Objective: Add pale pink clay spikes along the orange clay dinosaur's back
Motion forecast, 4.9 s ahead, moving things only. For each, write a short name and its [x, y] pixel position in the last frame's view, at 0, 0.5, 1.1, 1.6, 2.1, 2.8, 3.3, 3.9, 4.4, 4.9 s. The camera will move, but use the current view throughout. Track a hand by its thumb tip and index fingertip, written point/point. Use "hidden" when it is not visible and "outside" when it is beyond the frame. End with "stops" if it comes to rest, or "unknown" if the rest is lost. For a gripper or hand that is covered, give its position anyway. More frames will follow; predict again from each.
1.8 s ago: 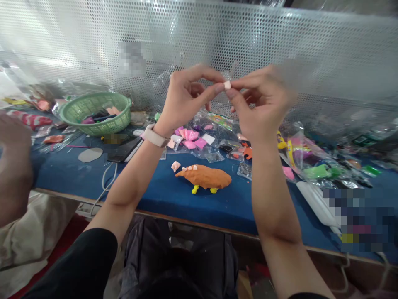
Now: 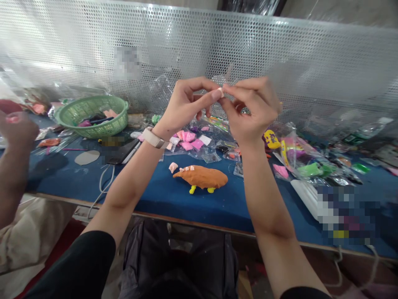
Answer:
pale pink clay spike: [220, 91] [221, 92] [223, 88] [225, 85] stops
left hand: [224, 92]/[220, 97] [225, 94]/[222, 98] [227, 93]/[223, 92] [224, 93]/[222, 81] [222, 91]/[223, 84] [227, 85]/[223, 83] [221, 85]/[224, 81] [225, 88]/[226, 84] [221, 88]/[222, 85] [224, 88]/[222, 86]
right hand: [220, 96]/[219, 89] [220, 96]/[217, 91] [224, 93]/[221, 85] [226, 92]/[224, 84] [227, 87]/[224, 82] [227, 89]/[222, 77] [225, 89]/[222, 71] [228, 89]/[220, 77] [228, 90]/[220, 80] [228, 87]/[221, 82]

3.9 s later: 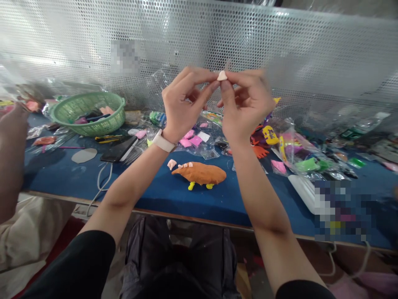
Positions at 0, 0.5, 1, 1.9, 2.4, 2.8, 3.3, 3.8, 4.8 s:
pale pink clay spike: [222, 76] [222, 77] [224, 76] [223, 75] [230, 72] [221, 80] [221, 89] stops
left hand: [223, 81]/[224, 77] [219, 82]/[220, 78] [221, 81]/[220, 80] [220, 86]/[222, 77] [214, 83]/[221, 66] [221, 89]/[228, 75] [222, 96]/[227, 87] stops
right hand: [226, 83]/[218, 71] [226, 83]/[219, 74] [226, 81]/[219, 76] [225, 81]/[218, 78] [227, 72]/[218, 78] [223, 76]/[216, 98] [220, 77]/[213, 96] [216, 82]/[216, 102] [218, 74]/[215, 104]

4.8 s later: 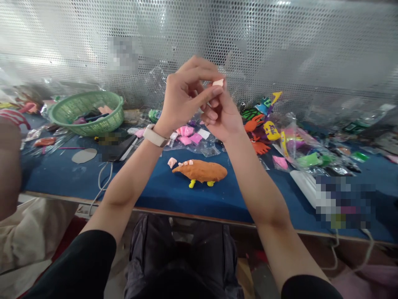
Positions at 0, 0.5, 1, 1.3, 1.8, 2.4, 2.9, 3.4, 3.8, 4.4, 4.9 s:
pale pink clay spike: [218, 83] [218, 84] [219, 84] [218, 80] [212, 72] [214, 75] [215, 75] [216, 75] [217, 76] stops
left hand: [221, 94]/[225, 80] [221, 98]/[222, 84] [221, 98]/[221, 88] [219, 90]/[225, 69] [213, 80]/[217, 68] [217, 79]/[220, 71] [216, 81]/[219, 71] [214, 82]/[220, 72] [216, 84]/[222, 72] [217, 77]/[217, 71] [217, 80]/[218, 76]
right hand: [216, 68]/[214, 100] [210, 74]/[214, 99] [211, 71]/[210, 93] [217, 67]/[208, 86] [217, 74]/[216, 76] [207, 89]/[209, 80] [210, 84]/[203, 80] [215, 80]/[210, 76] [218, 81]/[214, 70] [214, 90]/[213, 65] [216, 87]/[214, 69]

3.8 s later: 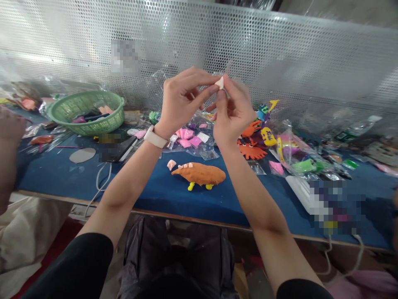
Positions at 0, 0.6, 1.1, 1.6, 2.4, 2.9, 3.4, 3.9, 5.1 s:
left hand: [219, 92]/[225, 80] [220, 85]/[220, 78] [220, 88]/[221, 83] [221, 89]/[224, 77] [223, 96]/[223, 82] [220, 92]/[217, 89] [217, 87]/[217, 96] [224, 88]/[219, 81] [220, 86]/[220, 85]
right hand: [221, 88]/[217, 78] [217, 96]/[216, 73] [219, 93]/[217, 77] [226, 91]/[217, 76] [220, 88]/[213, 84] [218, 93]/[216, 79] [220, 94]/[218, 86] [221, 91]/[213, 76] [203, 94]/[200, 85]

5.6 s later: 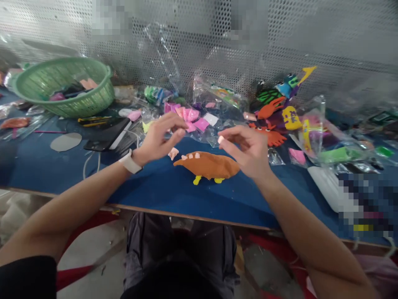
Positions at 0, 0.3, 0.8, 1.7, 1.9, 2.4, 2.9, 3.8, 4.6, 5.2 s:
pale pink clay spike: [221, 140] [211, 152] [205, 154] stops
pale pink clay lump: [173, 153] [173, 153] [173, 153] [173, 153] [173, 153] [173, 153] [173, 153] [173, 153] [181, 147] [182, 143]
left hand: [186, 128]/[188, 130] [194, 155]/[196, 144] [202, 176]/[203, 152] [202, 174]/[204, 153] [201, 174]/[204, 152] [202, 174]/[205, 153] [201, 174]/[205, 146] [175, 147]/[182, 146] [183, 147]/[182, 152] [183, 143]/[181, 146]
right hand: [219, 139]/[218, 136] [213, 151]/[211, 151] [206, 155]/[203, 152] [207, 155]/[204, 154] [207, 155]/[204, 154] [208, 155]/[205, 153] [207, 155]/[203, 154] [208, 153]/[205, 148] [207, 125]/[207, 114] [210, 125]/[213, 123]

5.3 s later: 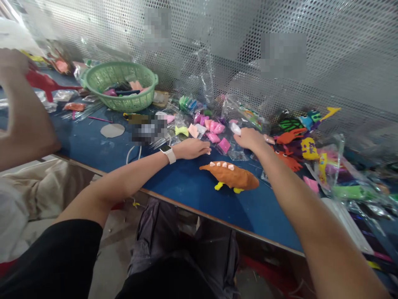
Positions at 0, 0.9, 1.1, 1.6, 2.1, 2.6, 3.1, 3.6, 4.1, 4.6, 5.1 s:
pale pink clay lump: [208, 151] [209, 140] [210, 137] [209, 140] [270, 115] [246, 126] [234, 128] [223, 138] [234, 131] [228, 135] [224, 139]
white clay packet: [229, 132] [203, 129] [202, 128] [207, 130] [206, 133] [207, 132] hidden hidden hidden hidden hidden
left hand: [209, 150]/[203, 152] [214, 146]/[215, 132] [212, 143]/[212, 132] [214, 145]/[211, 133] [201, 135]/[205, 135] [204, 152]/[193, 154] [239, 128]/[229, 131] [231, 139]/[220, 141] [217, 124]/[216, 130] [229, 135]/[219, 138] [230, 141]/[221, 139]

